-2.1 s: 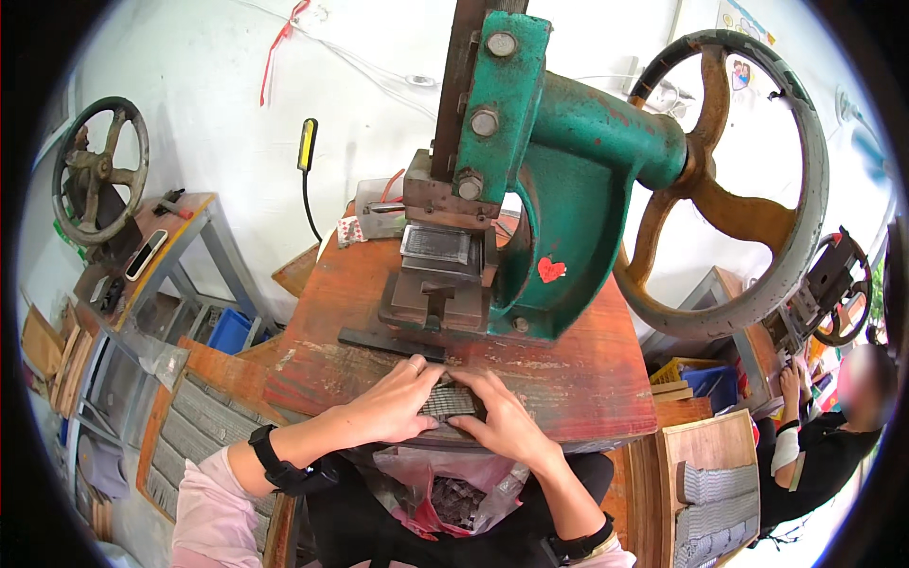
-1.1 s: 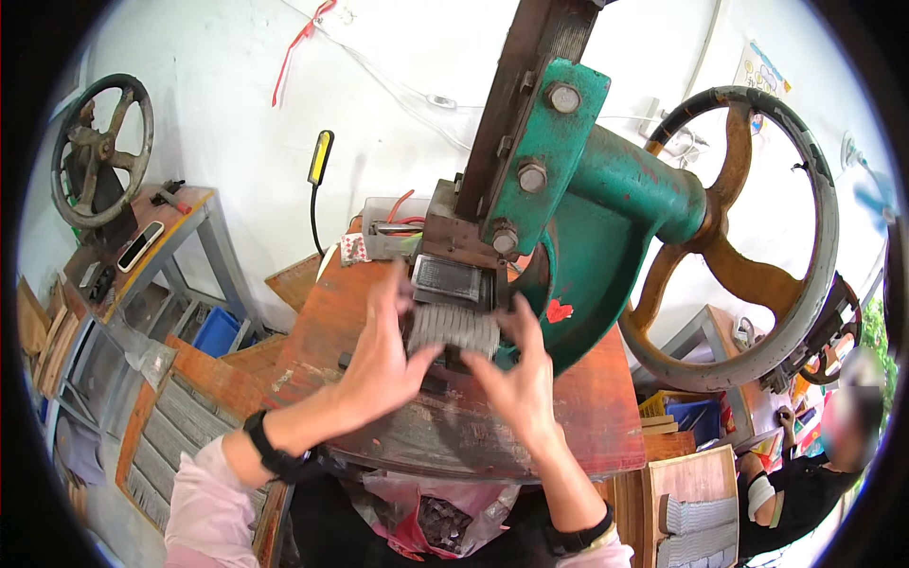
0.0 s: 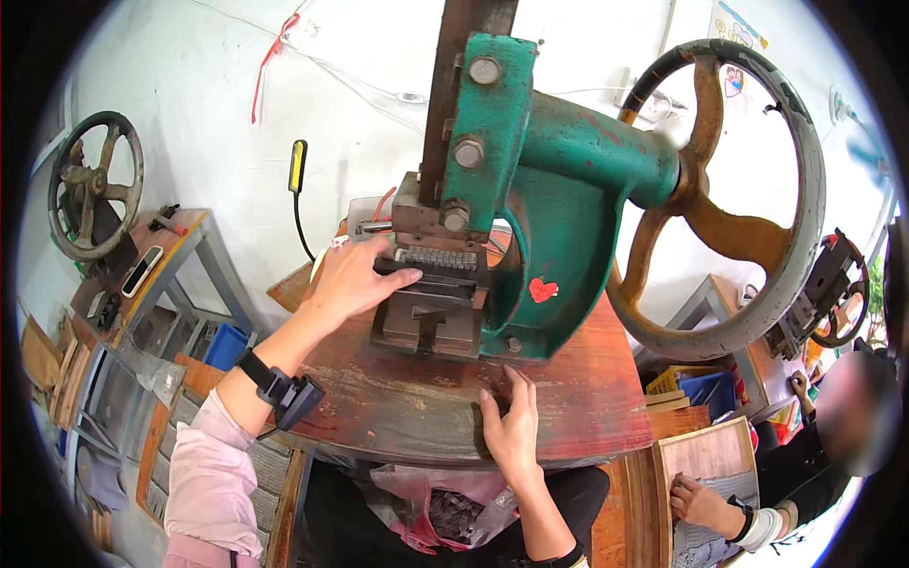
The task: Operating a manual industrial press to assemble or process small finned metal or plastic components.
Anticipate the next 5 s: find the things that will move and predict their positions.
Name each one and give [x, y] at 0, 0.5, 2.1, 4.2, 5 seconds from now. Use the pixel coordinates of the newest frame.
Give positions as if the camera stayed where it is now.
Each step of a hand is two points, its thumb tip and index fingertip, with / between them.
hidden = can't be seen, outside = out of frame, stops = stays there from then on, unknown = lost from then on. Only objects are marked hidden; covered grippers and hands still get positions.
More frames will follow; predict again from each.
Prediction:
large spoked press handwheel: [713, 193] [713, 193] [728, 198] [734, 191] hidden
flat dark metal bar: [429, 273] [432, 278] [422, 276] [404, 386] [404, 386]
bundle of ribbed metal strips: [438, 258] [438, 258] [438, 258] [400, 376] hidden
left hand: [411, 281]/[388, 254] [419, 277]/[399, 252] [427, 271]/[414, 268] [382, 360]/[397, 360] [266, 541]/[249, 529]
right hand: [486, 395]/[512, 367] [490, 397]/[500, 376] [812, 188]/[816, 229] [724, 270]/[745, 261] [575, 393]/[584, 378]

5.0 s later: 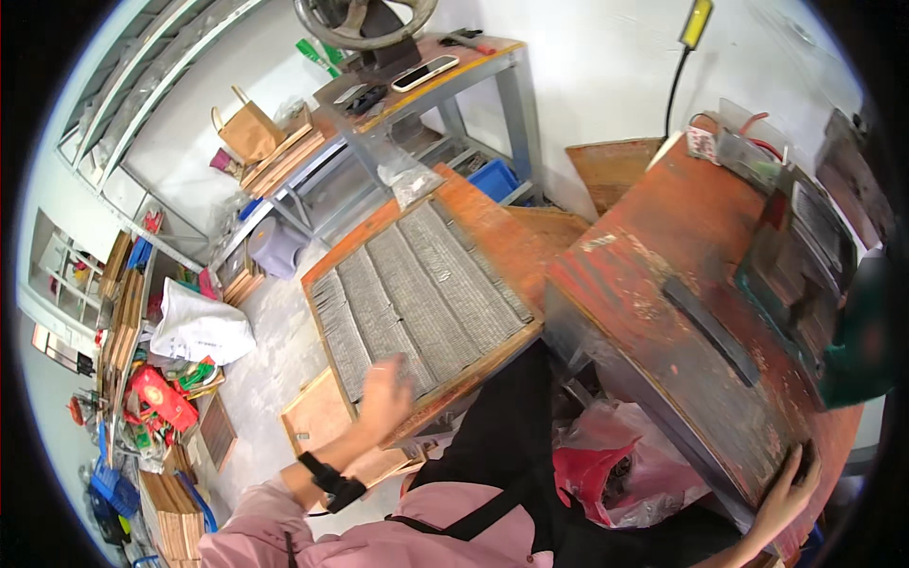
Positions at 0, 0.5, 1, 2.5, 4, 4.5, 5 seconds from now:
flat dark metal bar: [710, 329] [710, 329] [710, 329] [710, 329] [796, 232] [784, 217] [792, 221]
bundle of ribbed metal strips: hidden [369, 394] [410, 398] [823, 226] stops
left hand: [419, 387]/[411, 366] [368, 408]/[363, 383] [400, 415]/[411, 390] [798, 215]/[798, 117] [785, 227]/[772, 182] [797, 224]/[742, 166] [808, 229]/[751, 176]
right hand: [802, 454]/[813, 445] [807, 453]/[814, 446] [802, 453]/[809, 448] [827, 251]/[868, 244] unknown

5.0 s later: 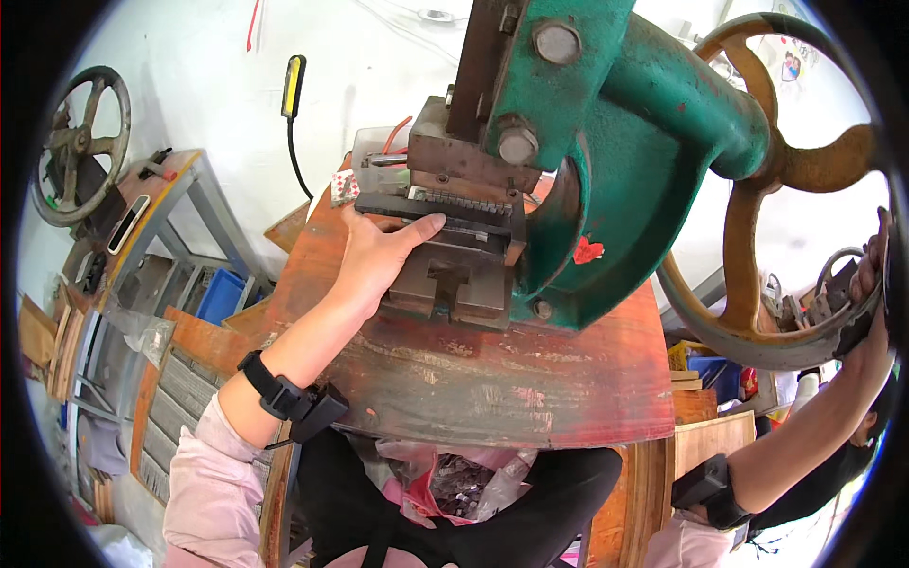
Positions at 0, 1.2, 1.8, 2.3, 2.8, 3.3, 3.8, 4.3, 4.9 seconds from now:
flat dark metal bar: [432, 214] [395, 368] stops
bundle of ribbed metal strips: [462, 202] [462, 202] [475, 225] [425, 490] hidden hidden hidden hidden hidden
bundle of ribbed metal strips: hidden hidden hidden hidden hidden [221, 527] [226, 524] [375, 448] [461, 393]
left hand: [442, 217]/[380, 199] [379, 347]/[387, 318] [460, 248]/[475, 212] [423, 465]/[443, 476] [237, 494]/[233, 489] [237, 541]/[215, 525] [243, 540]/[229, 535] [360, 477]/[353, 436] [426, 411]/[435, 350]

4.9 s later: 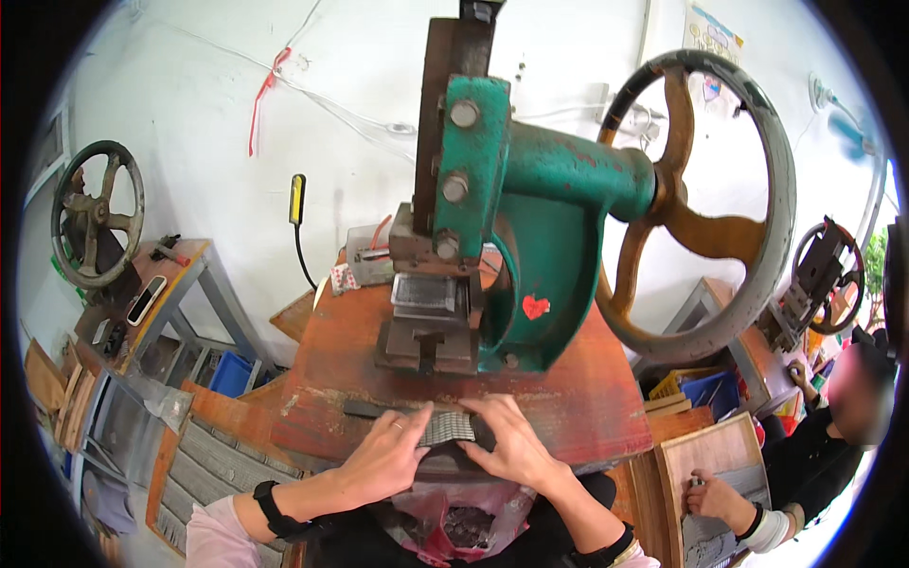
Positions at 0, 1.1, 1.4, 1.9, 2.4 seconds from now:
flat dark metal bar: [375, 410] [414, 304] [419, 296] [424, 296] [410, 294]
bundle of ribbed metal strips: [447, 427] [432, 283] stops
left hand: [424, 449]/[424, 398] [393, 324]/[382, 304] [406, 301]/[386, 273] [405, 303]/[386, 281] [409, 295]/[365, 283]
right hand: [467, 440]/[468, 393] [465, 371]/[505, 332] [533, 395]/[568, 345] [721, 253]/[740, 206] [454, 51]/[511, 95]

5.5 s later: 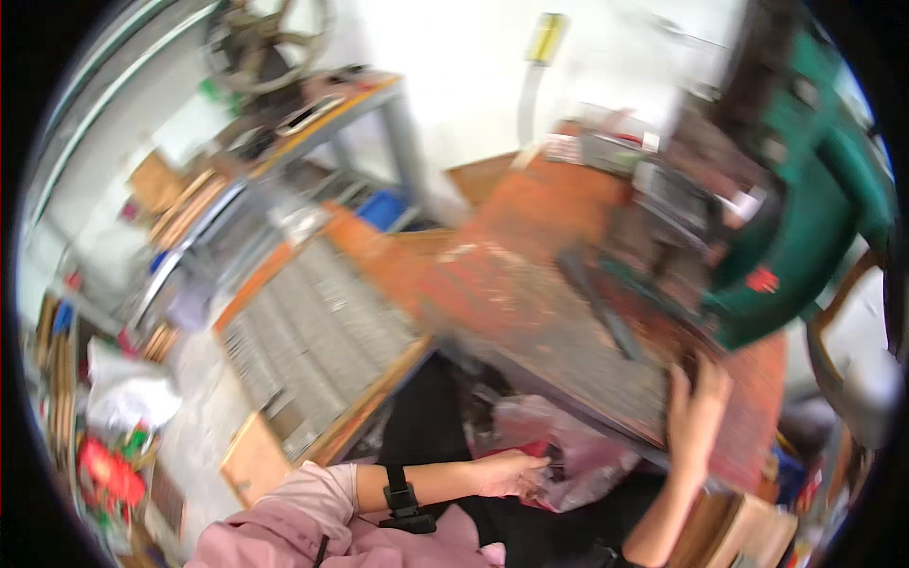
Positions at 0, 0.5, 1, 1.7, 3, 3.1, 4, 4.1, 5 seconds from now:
flat dark metal bar: [599, 304] [599, 304] [599, 304] [599, 304] [599, 304] [599, 304] [599, 304] [599, 304] [663, 205]
bundle of ribbed metal strips: hidden [272, 392] [281, 399] [280, 395] [651, 392] [649, 389] [670, 198] [671, 198] [683, 194]
left hand: [545, 458]/[550, 475] [281, 410]/[258, 386] [286, 414]/[273, 392] [287, 411]/[270, 389] [615, 398]/[638, 365] [615, 397]/[643, 361] [622, 193]/[612, 151] [609, 209]/[600, 179] [650, 201]/[634, 169]
right hand: [678, 374]/[700, 353] [699, 374]/[712, 356] [705, 373]/[716, 361] [702, 372]/[708, 362] [639, 415]/[685, 356] [639, 411]/[671, 363] [687, 222]/[741, 204] [687, 223]/[741, 206] [718, 403]/[760, 376]

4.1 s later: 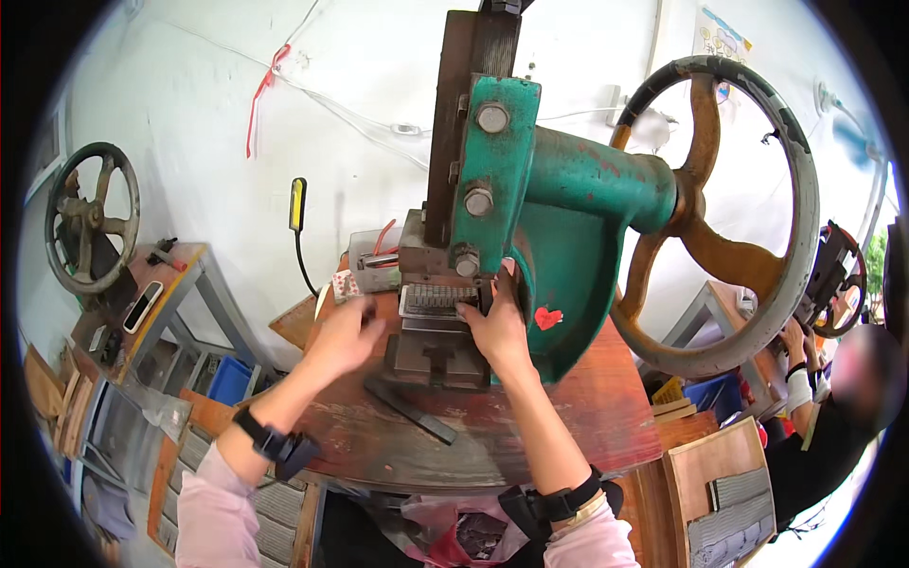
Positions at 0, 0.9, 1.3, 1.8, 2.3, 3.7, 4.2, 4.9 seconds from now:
large spoked press handwheel: [707, 216] [707, 216] [707, 216] [700, 210] [704, 210] hidden hidden [706, 235]
flat dark metal bar: [411, 409] [435, 305] [438, 307] [441, 307] [422, 305] [407, 418] [408, 404] [408, 404]
bundle of ribbed metal strips: [439, 297] [444, 292] [444, 292] [444, 292] [444, 292] [444, 292] [465, 302] [471, 536]
left hand: [392, 331]/[378, 307] [421, 310]/[402, 285] [424, 307]/[402, 276] [432, 323]/[402, 290] [428, 311]/[416, 300] [379, 422]/[373, 390] [462, 318]/[461, 289] [456, 517]/[475, 526]
right hand: [464, 308]/[508, 265] [561, 428]/[591, 386] [684, 373]/[716, 330] [738, 87]/[754, 111] [764, 263]/[765, 270] unknown

